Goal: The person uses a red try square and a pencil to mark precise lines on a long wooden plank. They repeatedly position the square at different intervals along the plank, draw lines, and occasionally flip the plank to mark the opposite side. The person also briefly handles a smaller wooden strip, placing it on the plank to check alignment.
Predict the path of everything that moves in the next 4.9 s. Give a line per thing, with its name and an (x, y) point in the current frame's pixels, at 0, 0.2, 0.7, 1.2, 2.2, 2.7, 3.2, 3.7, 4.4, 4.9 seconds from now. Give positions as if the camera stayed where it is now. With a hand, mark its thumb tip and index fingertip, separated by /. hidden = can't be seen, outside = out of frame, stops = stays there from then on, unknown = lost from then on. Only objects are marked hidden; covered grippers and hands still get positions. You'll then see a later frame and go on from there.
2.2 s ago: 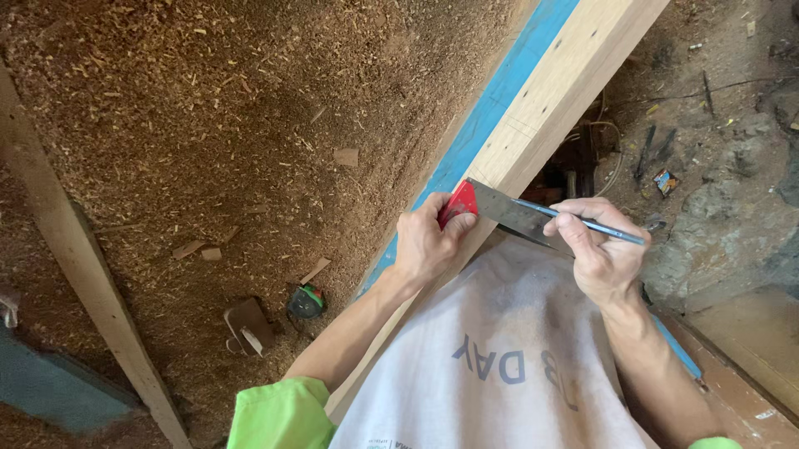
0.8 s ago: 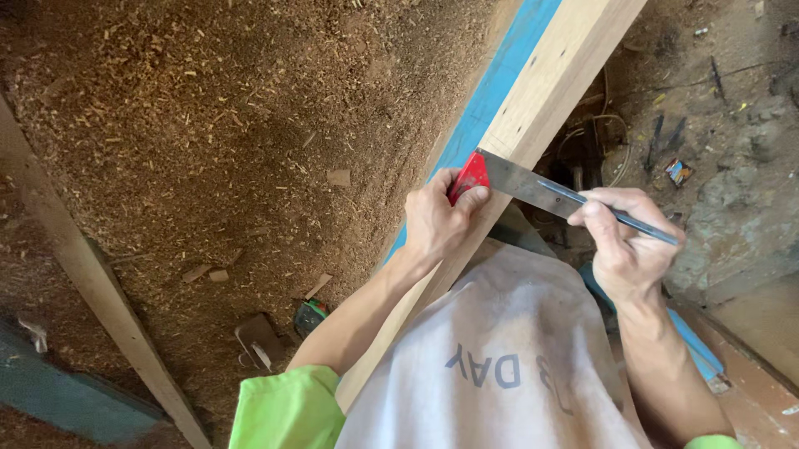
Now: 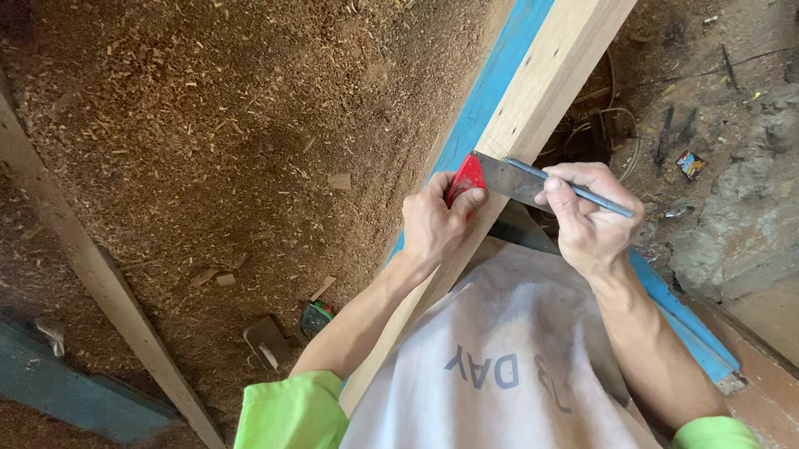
red-handled steel try square: (506, 180) (509, 179) (513, 175) (511, 172) (608, 108) outside outside outside outside outside
dark blue pencil: (572, 188) (606, 205) (614, 192) (595, 183) (673, 80) outside outside outside hidden hidden
left hand: (482, 191)/(464, 183) (482, 188)/(464, 181) (485, 183)/(468, 175) (484, 183)/(468, 173) (595, 127)/(564, 121) outside outside outside outside outside
right hand: (555, 180)/(556, 174) (588, 192)/(587, 192) (597, 182)/(597, 182) (576, 174)/(576, 169) (642, 112)/(686, 113) outside outside outside unknown

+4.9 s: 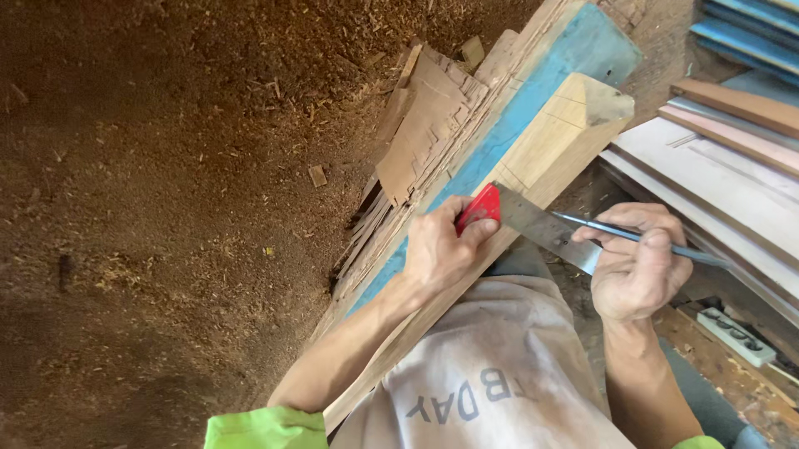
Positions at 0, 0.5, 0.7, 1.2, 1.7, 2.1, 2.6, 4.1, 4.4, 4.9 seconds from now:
red-handled steel try square: (524, 220) (517, 216) (516, 217) (530, 219) (529, 213) (525, 209) (566, 178) (514, 232) (336, 308) outside
dark blue pencil: (639, 238) (603, 238) (596, 235) (649, 244) (632, 242) (605, 226) (698, 211) (692, 261) (496, 352) outside
left hand: (492, 224)/(477, 209) (493, 225)/(476, 208) (493, 224)/(477, 208) (496, 221)/(479, 205) (500, 217)/(481, 200) (499, 215)/(481, 201) (530, 179)/(511, 167) (470, 235)/(456, 220) (291, 341)/(291, 327) outside
right hand: (660, 235)/(621, 224) (600, 231)/(588, 216) (590, 232)/(580, 220) (646, 235)/(629, 231) (628, 232)/(611, 231) (598, 218)/(587, 211) (694, 198)/(673, 199) (694, 244)/(646, 236) (466, 353)/(467, 335) outside

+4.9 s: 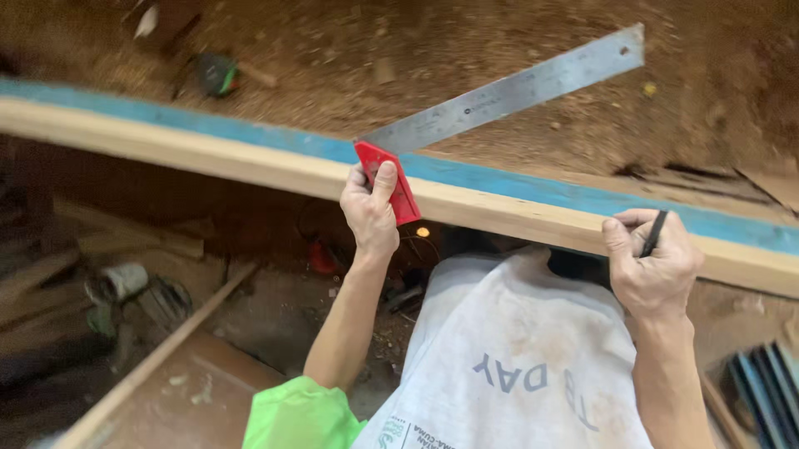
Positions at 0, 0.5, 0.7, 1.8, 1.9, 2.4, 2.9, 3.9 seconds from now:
red-handled steel try square: (462, 115) (353, 192) (384, 231) (211, 126) (213, 129) (243, 151) (195, 161) (179, 162)
dark blue pencil: (654, 233) (566, 252) (556, 267) (258, 183) (261, 193) (309, 265) (285, 196) (213, 268)
left hand: (386, 161)/(386, 162) (325, 258)/(331, 255) (347, 282)/(350, 274) (156, 132)/(162, 122) (155, 129)/(163, 119) (205, 113)/(213, 105) (169, 115)/(187, 106) (172, 129)/(193, 125)
right hand: (614, 218)/(627, 245) (534, 250)/(550, 259) (524, 266)/(544, 285) (242, 172)/(250, 197) (243, 173)/(253, 202) (301, 236)/(297, 256) (270, 169)/(269, 199) (225, 253)/(232, 245)

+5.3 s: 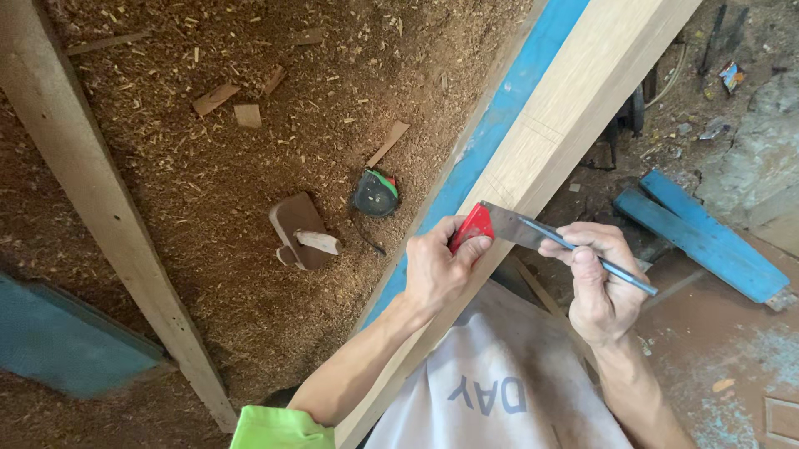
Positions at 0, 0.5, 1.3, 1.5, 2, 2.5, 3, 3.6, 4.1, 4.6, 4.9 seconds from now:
red-handled steel try square: (507, 227) (511, 226) (519, 222) (519, 221) (522, 221) (559, 175) (565, 171) (569, 172) (571, 162) (567, 160) (578, 164)
dark blue pencil: (588, 254) (603, 247) (628, 249) (615, 246) (634, 242) (676, 230) (680, 219) (708, 190) (692, 191) (665, 170) (723, 182)
left hand: (486, 238)/(474, 222) (486, 237)/(471, 224) (492, 232)/(478, 218) (492, 231)/(478, 215) (493, 230)/(477, 215) (526, 184)/(507, 171) (529, 180)/(510, 168) (531, 178)/(513, 166) (535, 172)/(517, 162) (535, 173)/(516, 161) (535, 171)/(516, 155)
right hand: (584, 249)/(571, 236) (596, 238)/(581, 234) (625, 240)/(611, 229) (611, 238)/(596, 234) (621, 230)/(611, 232) (673, 219)/(657, 217) (678, 208)/(658, 206) (698, 172)/(684, 178) (690, 175)/(672, 178) (660, 157)/(648, 152) (708, 159)/(695, 171)

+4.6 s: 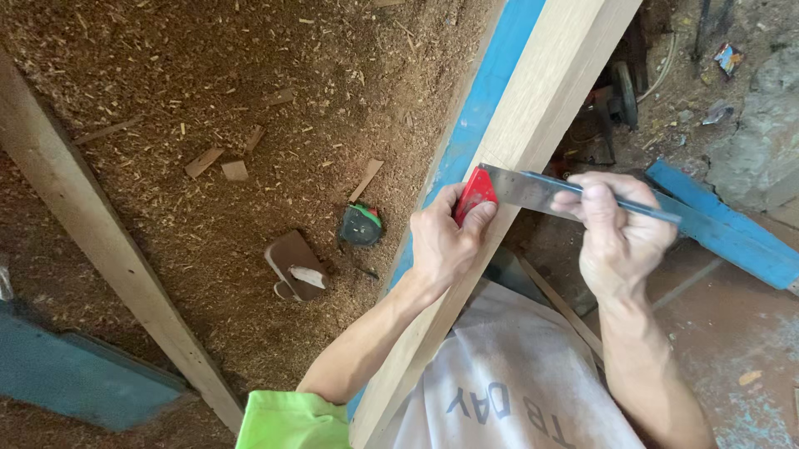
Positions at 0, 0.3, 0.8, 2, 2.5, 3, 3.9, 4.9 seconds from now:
red-handled steel try square: (519, 190) (529, 193) (513, 296) outside (375, 432) (396, 433) stops
dark blue pencil: (602, 197) (662, 202) (643, 265) outside (337, 409) (342, 404) (334, 412) outside
left hand: (490, 205)/(475, 193) (490, 203)/(474, 188) (476, 305)/(460, 288) outside outside (369, 377)/(355, 440) (354, 396)/(346, 446) (350, 407)/(347, 437)
right hand: (594, 186)/(586, 181) (644, 182)/(639, 192) (626, 269)/(595, 263) outside (361, 414)/(355, 409) (363, 406)/(352, 397) (357, 413)/(343, 412) outside

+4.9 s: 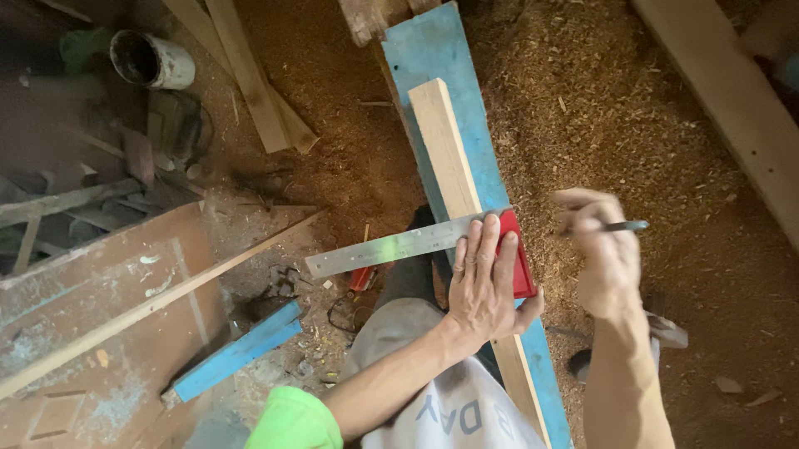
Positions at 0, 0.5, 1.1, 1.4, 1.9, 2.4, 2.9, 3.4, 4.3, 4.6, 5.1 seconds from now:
red-handled steel try square: (431, 239) (426, 240) (426, 235) (429, 232) (428, 233) (427, 233) (421, 234) (423, 232) (411, 154) (408, 148) (401, 145)
dark blue pencil: (609, 227) (526, 196) (603, 174) (606, 182) (548, 212) (594, 196) (480, 201) (537, 177) (549, 179) (553, 172) (557, 167)
left hand: (535, 290)/(505, 234) (533, 288)/(507, 232) (534, 284)/(504, 228) (533, 280)/(503, 224) (536, 284)/(501, 224) (535, 280)/(501, 226) (538, 280)/(496, 229) (536, 279)/(502, 227) (524, 210)/(476, 142) (518, 206)/(475, 135) (522, 199)/(472, 129)
right hand: (582, 219)/(570, 229) (510, 192)/(513, 190) (577, 166)/(583, 169) (584, 171)/(578, 182) (517, 226)/(535, 228) (567, 191)/(554, 191) (473, 208)/(473, 204) (520, 173)/(520, 176) (508, 191)/(530, 193) (504, 183)/(540, 189) (507, 177)/(540, 186)

